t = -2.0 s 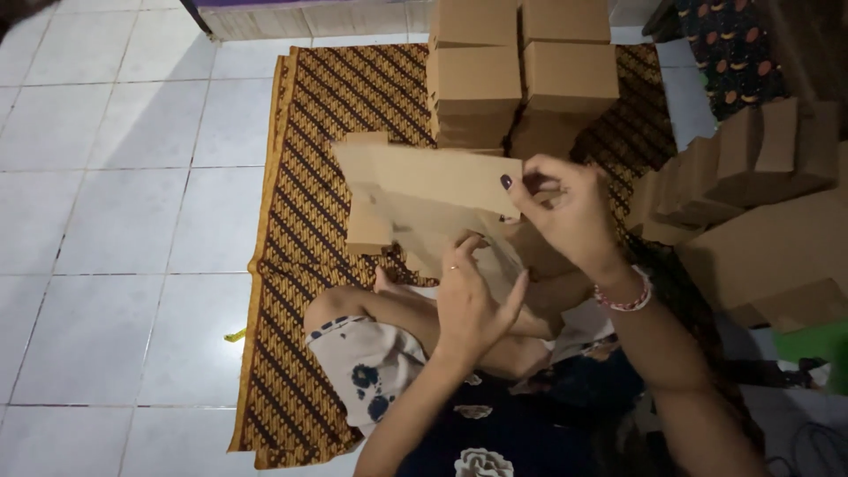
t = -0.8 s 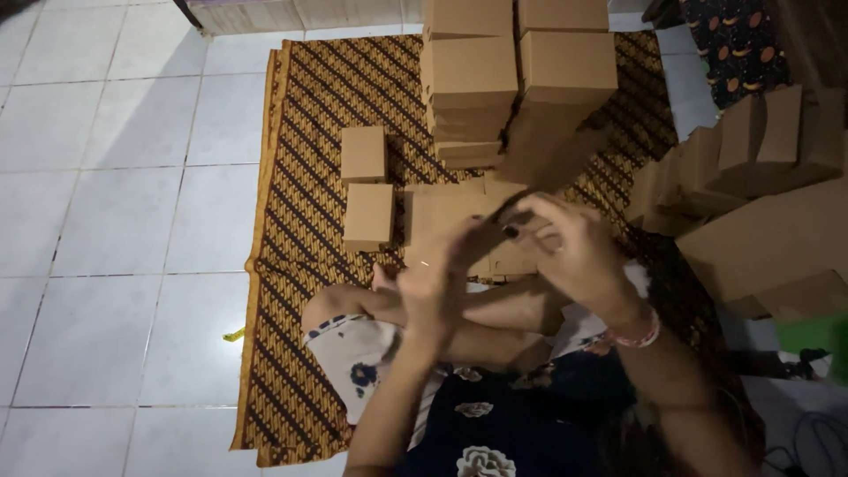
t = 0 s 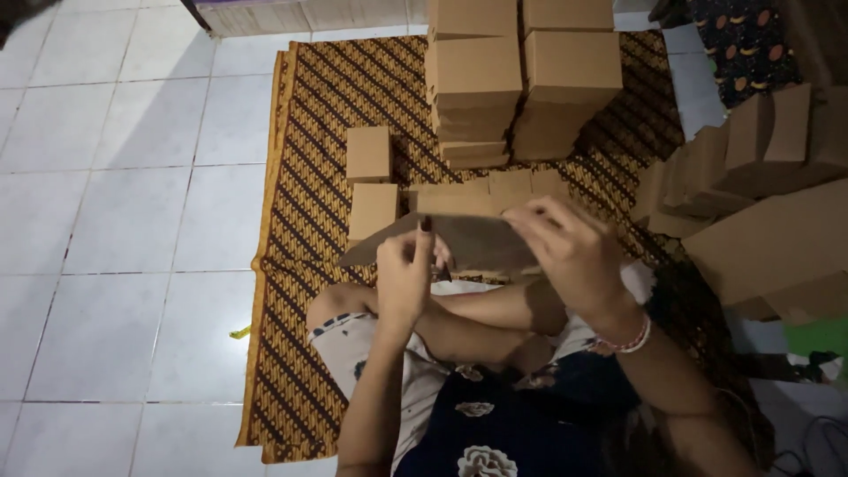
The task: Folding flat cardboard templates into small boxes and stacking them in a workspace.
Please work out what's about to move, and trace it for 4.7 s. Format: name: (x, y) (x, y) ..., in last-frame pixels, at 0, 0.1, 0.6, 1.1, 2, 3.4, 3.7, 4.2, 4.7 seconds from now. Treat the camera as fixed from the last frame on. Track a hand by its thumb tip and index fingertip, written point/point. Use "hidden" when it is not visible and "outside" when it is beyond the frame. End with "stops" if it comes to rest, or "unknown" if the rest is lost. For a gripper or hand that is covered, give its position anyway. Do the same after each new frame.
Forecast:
brown cardboard box template: (457, 241) (457, 244) (455, 245) (466, 216) (455, 213) (488, 219) (471, 258) (458, 267) (452, 241)
left hand: (429, 219)/(445, 267) (421, 215)/(440, 261) (408, 223)/(423, 252) (461, 243)/(463, 225) (471, 245)/(468, 217) (457, 254)/(446, 232) (513, 271)/(503, 261) (514, 276)/(506, 263) (488, 241)/(498, 241)
right hand: (515, 217)/(514, 218) (503, 225)/(500, 226) (497, 237)/(497, 234) (512, 209)/(523, 212) (489, 222)/(494, 220) (580, 194)/(580, 160) (509, 230)/(494, 206) (489, 227)/(480, 229) (496, 214)/(503, 211)

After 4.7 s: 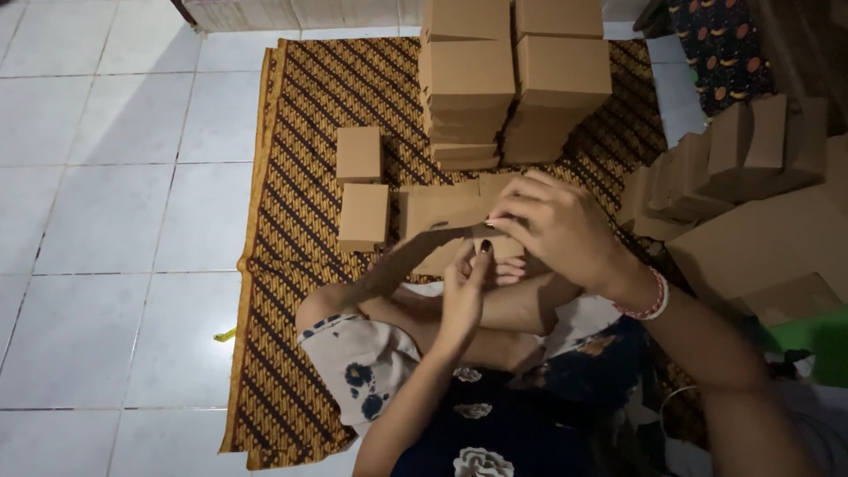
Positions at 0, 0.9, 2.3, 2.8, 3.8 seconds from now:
brown cardboard box template: (450, 245) (449, 237) (465, 257) (482, 270) (488, 264)
left hand: (486, 246)/(496, 246) (480, 238)/(492, 238) (511, 272)/(504, 279) (417, 234)/(449, 274) (414, 224)/(461, 254)
right hand: (496, 218)/(503, 216) (496, 228)/(506, 229) (497, 263)/(498, 259) (518, 241)/(514, 241) (507, 242)/(506, 247)

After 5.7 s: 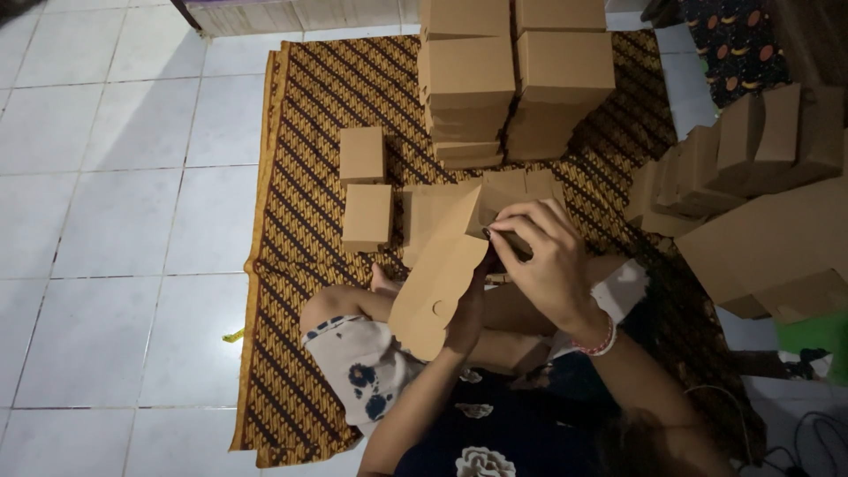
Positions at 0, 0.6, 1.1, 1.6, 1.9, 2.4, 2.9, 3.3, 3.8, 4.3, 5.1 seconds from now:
brown cardboard box template: (450, 265) (449, 266) (442, 264) (435, 257) (436, 230) (432, 235) (453, 237) (485, 208) (487, 229) (478, 227) (468, 231)
left hand: (461, 280)/(475, 255) (475, 288)/(477, 263) (449, 279)/(459, 258) (467, 248)/(464, 238) (417, 228)/(413, 226) (360, 253)/(375, 242) (382, 260)/(404, 247) (459, 256)/(455, 235) (451, 243)/(461, 247) (429, 235)/(438, 245) (436, 235)/(443, 246)
right hand: (494, 228)/(495, 229) (494, 232)/(494, 233) (490, 234)/(488, 228) (477, 250)/(471, 242) (486, 256)/(463, 232) (542, 218)/(547, 163) (533, 190)/(549, 221) (545, 182)/(544, 209) (533, 196)/(532, 187) (535, 206)/(505, 212) (496, 234)/(492, 222)

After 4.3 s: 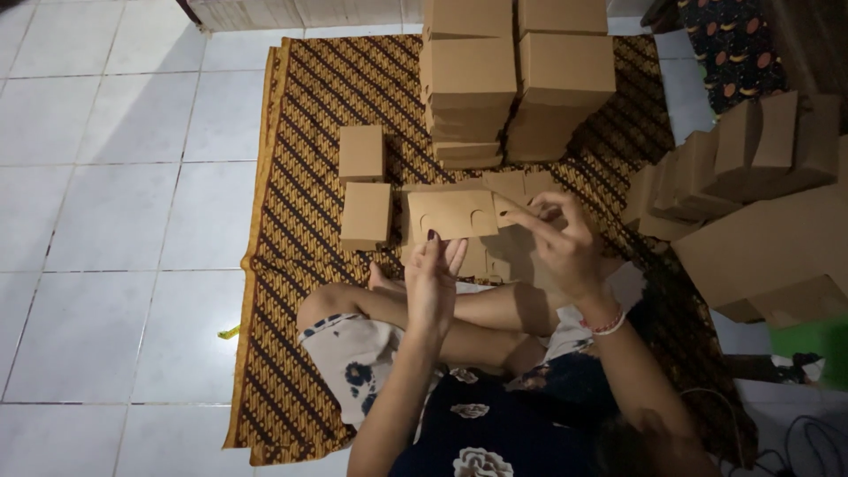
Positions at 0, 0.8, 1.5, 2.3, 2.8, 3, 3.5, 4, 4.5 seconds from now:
brown cardboard box template: (480, 228) (470, 232) (478, 244) (482, 247) (483, 247) (484, 243) (479, 237) (479, 237) (467, 235)
left hand: (431, 235)/(439, 245) (438, 235)/(444, 246) (492, 252)/(459, 230) (490, 247)/(489, 238) (488, 249)/(488, 238) (486, 251)/(486, 242) (484, 246)/(483, 236) (486, 248)/(480, 234) (470, 227)/(466, 236)
right hand: (537, 209)/(508, 214) (497, 235)/(494, 224) (502, 221)/(503, 221) (507, 228)/(508, 228) (505, 227)/(507, 228) (504, 229)/(508, 228) (502, 232)/(503, 232) (505, 228)/(504, 229) (510, 239)/(490, 236)

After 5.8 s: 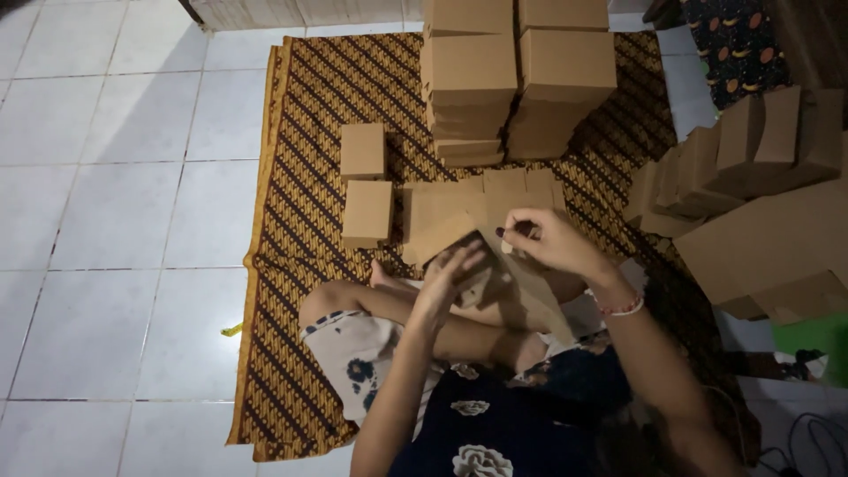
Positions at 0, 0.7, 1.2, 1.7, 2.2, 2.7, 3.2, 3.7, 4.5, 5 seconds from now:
brown cardboard box template: (480, 262) (473, 259) (467, 268) (461, 269) (458, 259) (461, 258) (457, 250) (484, 225) (480, 239) (480, 240)
left hand: (468, 248)/(459, 246) (512, 275)/(513, 278) (504, 247)/(497, 269) (500, 251)/(507, 245) (493, 250)/(495, 258) (495, 251)/(497, 252) (478, 236)/(457, 263) (413, 234)/(418, 231) (391, 231)/(410, 225) (472, 235)/(481, 226)
right hand: (502, 238)/(509, 243) (506, 231)/(511, 237) (511, 237)/(505, 235) (509, 238)/(503, 236) (505, 238)/(506, 238) (506, 234)/(506, 231) (505, 245)/(503, 242) (572, 200)/(582, 164) (556, 200)/(559, 186) (524, 208)/(524, 205)

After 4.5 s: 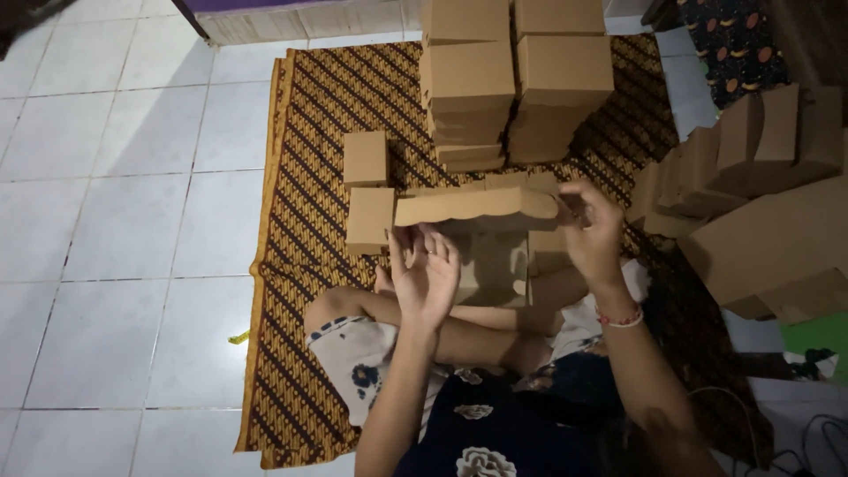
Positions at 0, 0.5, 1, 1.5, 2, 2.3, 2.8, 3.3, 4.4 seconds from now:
brown cardboard box template: (480, 241) (480, 242) (477, 247) (470, 247) (462, 240) (459, 237) (450, 237) (454, 237) (486, 206)
left hand: (392, 234)/(410, 228) (472, 238)/(481, 228) (481, 238)/(470, 234) (472, 242)/(465, 223) (477, 244)/(472, 222) (473, 247)/(467, 224) (473, 244)/(462, 221) (493, 255)/(496, 233) (429, 264)/(439, 251)
right hand: (555, 201)/(557, 187) (522, 209)/(522, 207) (513, 217)/(513, 215) (504, 222)/(507, 217) (495, 226)/(498, 225) (490, 233)/(493, 233) (485, 233)/(484, 231) (496, 234)/(504, 187) (560, 202)/(569, 178)

